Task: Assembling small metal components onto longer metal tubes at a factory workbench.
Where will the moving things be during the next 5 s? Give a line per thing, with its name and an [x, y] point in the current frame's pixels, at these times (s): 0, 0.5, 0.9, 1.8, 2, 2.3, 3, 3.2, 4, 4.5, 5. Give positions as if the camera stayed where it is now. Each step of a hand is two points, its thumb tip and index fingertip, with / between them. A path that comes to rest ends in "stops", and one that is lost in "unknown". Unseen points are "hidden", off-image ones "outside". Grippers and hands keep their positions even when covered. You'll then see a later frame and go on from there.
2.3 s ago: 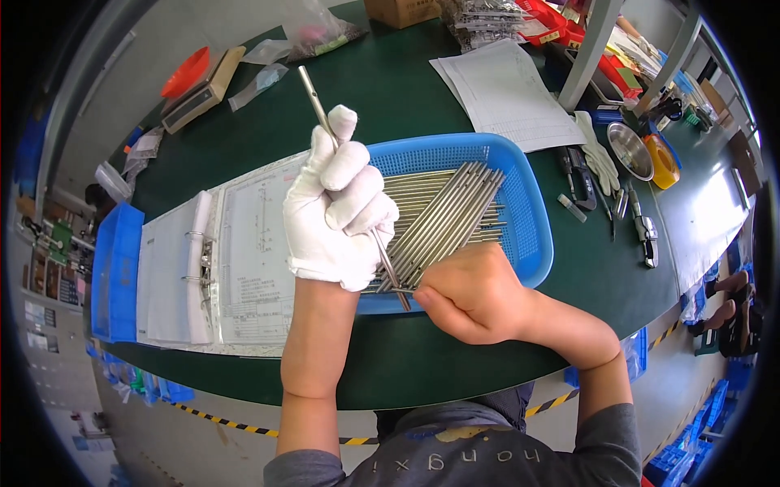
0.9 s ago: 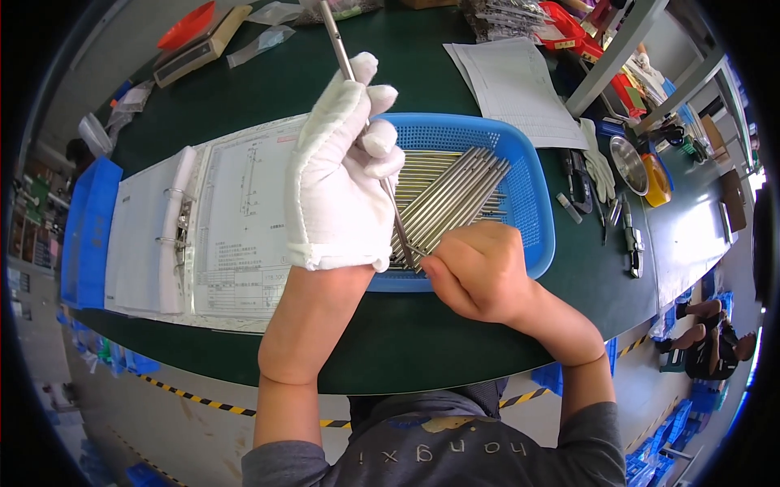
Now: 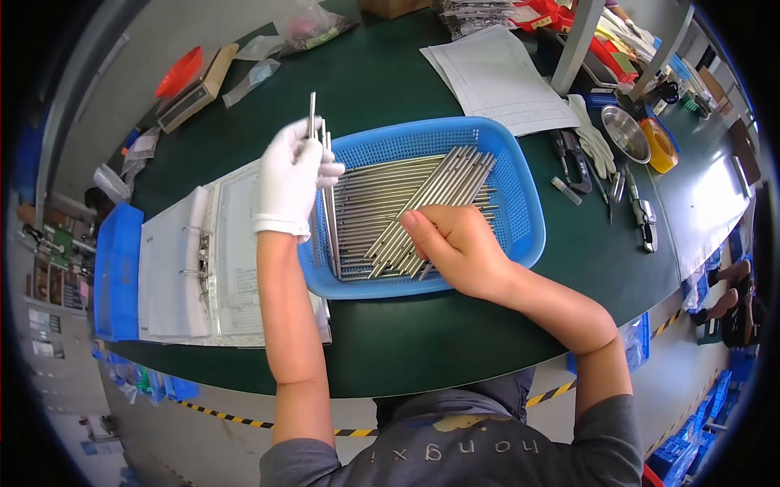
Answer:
short thin metal pin: [442, 195] [469, 151] [462, 151] [444, 152] [440, 152] [457, 142] [465, 153] [463, 152] [415, 160] [401, 209] [389, 252]
long steel tube: [318, 183] [333, 194] hidden hidden hidden hidden hidden hidden hidden hidden hidden
long steel tube: hidden hidden hidden [393, 151] [399, 168] [418, 171] [427, 182] [428, 183] [407, 171] [315, 159] [330, 174]
left hand: [314, 134]/[320, 120] [370, 167]/[362, 167] [415, 190]/[410, 186] [396, 160]/[401, 141] [401, 174]/[410, 153] [413, 183]/[438, 161] [424, 193]/[449, 178] [425, 192]/[451, 178] [414, 183]/[415, 164] [291, 136]/[317, 112] [293, 121]/[320, 90]
right hand: [406, 215]/[425, 248] [492, 152]/[489, 198] [463, 160]/[462, 172] [441, 177]/[463, 191] [452, 166]/[472, 181] [466, 156]/[485, 177] [484, 159]/[489, 179] [483, 160]/[487, 179] [423, 177]/[448, 191] [399, 221]/[427, 225] [411, 258]/[431, 262]

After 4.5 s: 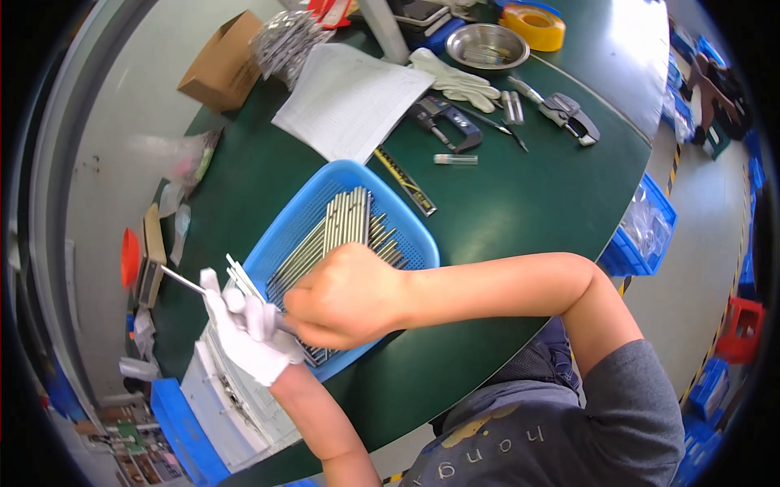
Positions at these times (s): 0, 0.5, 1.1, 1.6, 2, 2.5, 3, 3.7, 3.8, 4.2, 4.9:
short thin metal pin: [293, 310] [314, 339] [319, 338] [294, 282] [269, 211] [273, 171] [277, 212] [291, 244] [294, 242] [297, 253] [299, 283]
long steel tube: [229, 302] [241, 310] [241, 302] [253, 315] [267, 311] hidden hidden hidden hidden hidden hidden
long steel tube: hidden hidden hidden hidden hidden hidden [314, 260] [298, 269] [303, 267] [301, 273] [294, 299]
left hand: [204, 299]/[206, 270] [196, 290]/[191, 262] [205, 283]/[203, 257] [231, 296]/[241, 287] [261, 287]/[257, 295] [332, 250]/[328, 253] [314, 250]/[314, 249] [297, 274]/[306, 248] [300, 274]/[306, 246] [309, 278]/[294, 253] [303, 296]/[289, 269]
right hand: [298, 320]/[321, 308] [330, 337]/[349, 330] [332, 336]/[350, 331] [316, 308]/[340, 308] [285, 221]/[322, 231] [292, 179]/[337, 196] [292, 217]/[327, 219] [310, 246]/[334, 249] [308, 249]/[336, 251] [309, 252]/[335, 258] [316, 284]/[336, 289]

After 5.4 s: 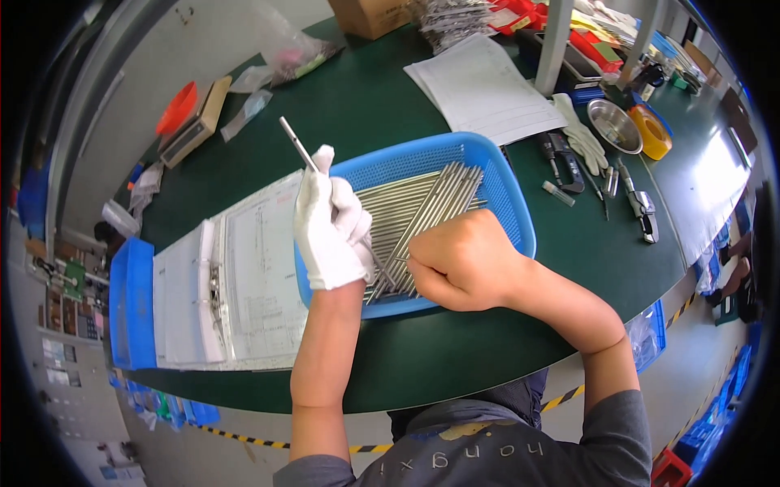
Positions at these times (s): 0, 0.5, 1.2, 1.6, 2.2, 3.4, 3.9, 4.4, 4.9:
short thin metal pin: [401, 259] [401, 273] [402, 278] [399, 283] hidden [487, 103] [441, 127] [440, 144] [440, 160]
long steel tube: [339, 205] [353, 208] [342, 209] [343, 208] [317, 183] hidden hidden hidden hidden
left hand: [315, 175]/[329, 152] [326, 173]/[340, 150] [318, 169]/[324, 156] [315, 173]/[321, 165] [304, 162]/[330, 159] [396, 209]/[387, 209] [395, 209]/[388, 197] [359, 179]/[354, 183] [384, 161]/[391, 153]
right hand: [419, 260]/[442, 263] [414, 281]/[433, 280] [418, 276]/[440, 285] [413, 290]/[431, 290] [432, 255]/[450, 261] [508, 130]/[514, 144] [465, 148]/[482, 159] [411, 174]/[411, 155] [445, 163]/[467, 168]

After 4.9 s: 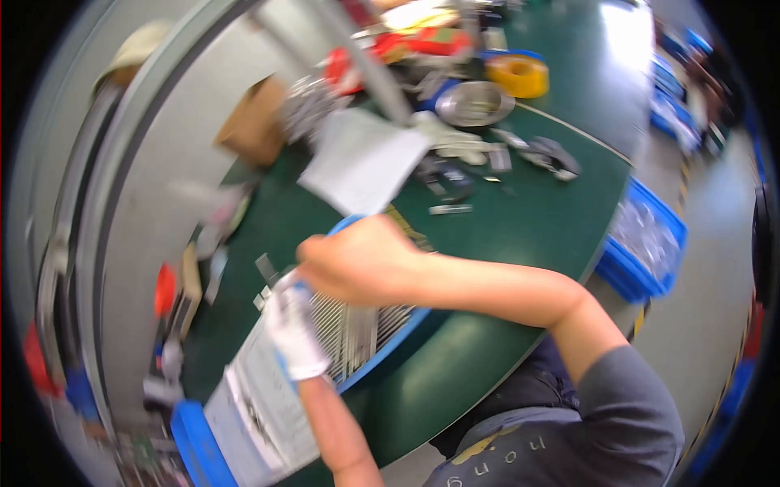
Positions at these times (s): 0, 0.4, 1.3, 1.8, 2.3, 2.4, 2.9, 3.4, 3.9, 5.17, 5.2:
short thin metal pin: [300, 278] [308, 283] [315, 286] hidden hidden hidden hidden [293, 239] [295, 253] [319, 293] [320, 294]
long steel tube: [284, 298] [307, 309] [313, 308] [278, 331] [278, 334] [272, 336] [278, 353] [289, 341] hidden hidden hidden
left hand: [286, 289]/[293, 276] [301, 308]/[316, 286] [307, 307]/[326, 296] [238, 314]/[238, 291] [239, 317]/[237, 294] [232, 320]/[231, 297] [257, 327]/[261, 317] [297, 321]/[292, 313] [339, 299]/[334, 294] [319, 301]/[313, 280] [318, 301]/[313, 280]
right hand: [308, 276]/[327, 266] [329, 278]/[340, 279] [333, 287]/[340, 289] unknown

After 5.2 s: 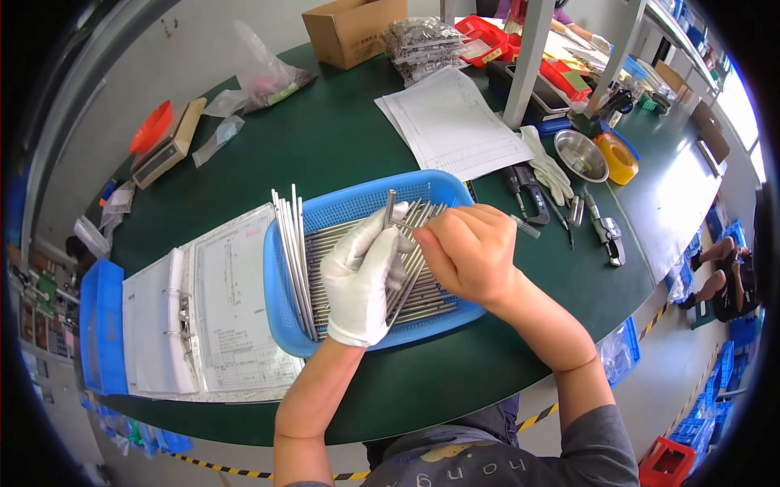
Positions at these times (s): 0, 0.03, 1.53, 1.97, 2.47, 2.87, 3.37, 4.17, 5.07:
short thin metal pin: [405, 226] [405, 228] [364, 311] [365, 315] [368, 320] [366, 323] [362, 317] [385, 233] [391, 222]
long steel tube: [385, 237] [385, 238] [296, 251] [302, 248] [290, 259] [290, 256] [292, 253] [368, 245] [376, 247]
left hand: [391, 233]/[396, 207] [390, 233]/[396, 207] [242, 193]/[250, 168] [251, 190]/[264, 164] [222, 192]/[235, 157] [226, 188]/[236, 159] [231, 195]/[255, 158] [344, 233]/[393, 200] [372, 234]/[403, 191]
right hand: [420, 229]/[438, 239] [420, 229]/[437, 238] [381, 312]/[399, 309] [371, 313]/[398, 314] [376, 313]/[405, 316] [372, 320]/[401, 318] [374, 314]/[400, 320] [407, 234]/[434, 244] [404, 216]/[434, 240]

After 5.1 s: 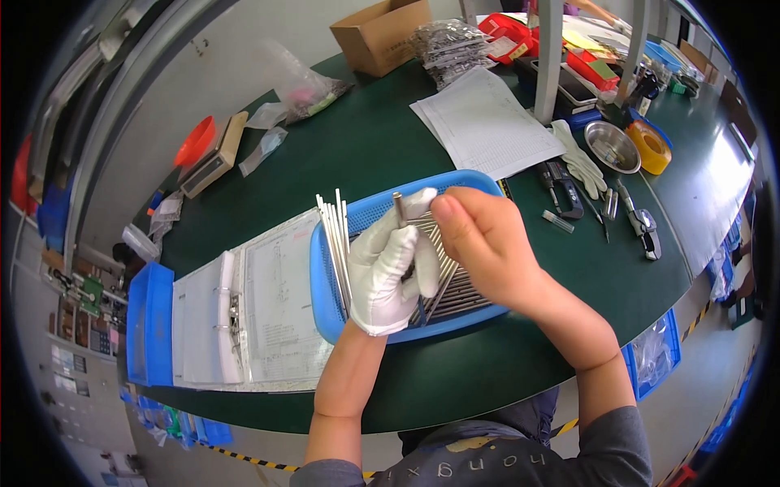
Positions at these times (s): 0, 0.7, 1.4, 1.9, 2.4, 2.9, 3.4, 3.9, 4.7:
short thin metal pin: [418, 220] [444, 191] [472, 159] [441, 203] [452, 202] [454, 209] [424, 259] [401, 297] hidden
long steel tube: [405, 243] [322, 263] hidden hidden hidden hidden hidden hidden hidden
long steel tube: hidden hidden [405, 223] [410, 223] [435, 237] [431, 238] [329, 225] [338, 233] [310, 255]
left hand: [400, 232]/[428, 192] [314, 222]/[303, 210] [414, 213]/[411, 217] [403, 227]/[424, 208] [429, 240]/[454, 226] [425, 238]/[447, 221] [290, 195]/[309, 161] [299, 200]/[311, 164] [298, 223]/[310, 216]
right hand: [428, 214]/[459, 237] [522, 142]/[527, 181] [498, 168]/[508, 181] [465, 212]/[474, 221] [469, 208]/[477, 218] [475, 212]/[489, 225] [436, 268]/[460, 273] [420, 298]/[432, 298] [428, 244]/[445, 270]

